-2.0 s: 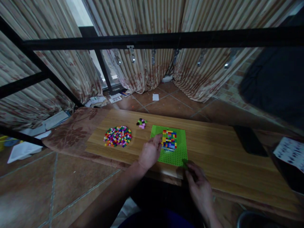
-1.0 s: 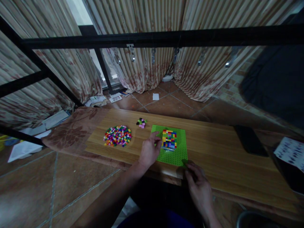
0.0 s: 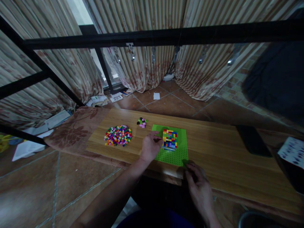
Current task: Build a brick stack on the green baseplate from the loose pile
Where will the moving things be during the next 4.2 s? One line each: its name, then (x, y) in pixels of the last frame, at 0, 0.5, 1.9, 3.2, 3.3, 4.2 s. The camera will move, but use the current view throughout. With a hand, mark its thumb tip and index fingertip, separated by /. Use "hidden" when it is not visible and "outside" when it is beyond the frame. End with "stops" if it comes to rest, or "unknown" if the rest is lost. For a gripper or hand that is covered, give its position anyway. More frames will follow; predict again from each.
left hand: (162, 141)/(160, 134) (163, 142)/(160, 135) (123, 149)/(125, 147) (164, 147)/(167, 145) stops

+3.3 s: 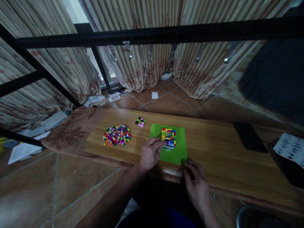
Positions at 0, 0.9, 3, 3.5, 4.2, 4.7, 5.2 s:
small orange brick: hidden hidden (107, 145) (108, 144) (112, 143) (135, 143) (161, 143)
left hand: (163, 145)/(166, 144) (163, 147)/(166, 144) (107, 150)/(110, 147) (111, 148)/(113, 146) (114, 144)/(116, 145) (155, 145)/(158, 142) (161, 145)/(161, 138)

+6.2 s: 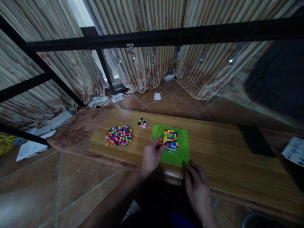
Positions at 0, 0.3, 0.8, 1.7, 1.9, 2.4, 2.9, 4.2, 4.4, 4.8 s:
left hand: (165, 145)/(164, 140) (163, 144)/(165, 142) (163, 143)/(166, 142) (163, 142)/(166, 143) (161, 141)/(164, 141) (160, 131)/(162, 127) (166, 134)/(165, 129) unknown
right hand: (187, 173)/(184, 167) (186, 173)/(184, 167) (187, 172)/(184, 166) (186, 173)/(184, 167) (186, 173)/(184, 166) (189, 148)/(191, 138) (182, 137)/(180, 133) (167, 124)/(170, 125) (167, 125)/(168, 129) (166, 123)/(168, 129)

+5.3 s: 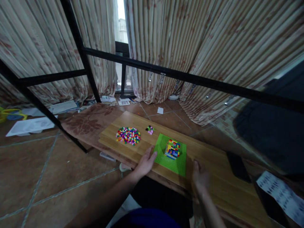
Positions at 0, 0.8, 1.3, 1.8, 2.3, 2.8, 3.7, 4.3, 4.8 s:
left hand: (156, 152)/(154, 146) (162, 171)/(161, 157) (161, 177)/(163, 162) (163, 171)/(162, 162) (171, 143)/(168, 140) (175, 147)/(169, 141) (175, 150)/(171, 142) (170, 146)/(169, 142) (165, 144)/(166, 142)
right hand: (197, 161)/(195, 160) (179, 178)/(183, 169) (178, 179)/(182, 169) (179, 179)/(182, 171) (186, 150)/(182, 147) (182, 148)/(180, 146) (173, 143)/(174, 141) (188, 150)/(183, 146) (190, 155)/(184, 150)

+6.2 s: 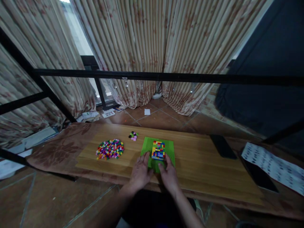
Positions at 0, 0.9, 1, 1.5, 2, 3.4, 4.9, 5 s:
left hand: (150, 170)/(149, 153) (154, 162)/(154, 154) (155, 163)/(154, 154) (156, 162)/(150, 141) (157, 163)/(155, 141) (155, 159)/(151, 144) (116, 160)/(118, 157) (116, 160)/(118, 157)
right hand: (160, 162)/(164, 153) (155, 167)/(160, 152) (157, 167)/(160, 153) (168, 167)/(168, 155) (161, 162)/(163, 142) (180, 166)/(181, 154) (180, 169)/(180, 165) (180, 169)/(180, 165)

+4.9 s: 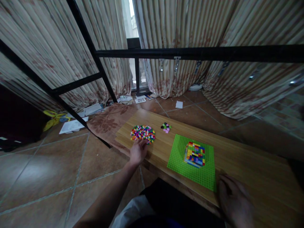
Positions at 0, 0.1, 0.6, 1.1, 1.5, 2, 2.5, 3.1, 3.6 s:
small red brick: hidden hidden (147, 140) (167, 140) (192, 139) (192, 139) (192, 141) stops
left hand: (147, 145)/(149, 143) (147, 145)/(149, 143) (147, 143)/(148, 144) (167, 142)/(169, 142) (189, 139)/(193, 140) (189, 140)/(195, 137) (191, 140)/(194, 143) (189, 138)/(195, 137) (188, 139)/(192, 140)

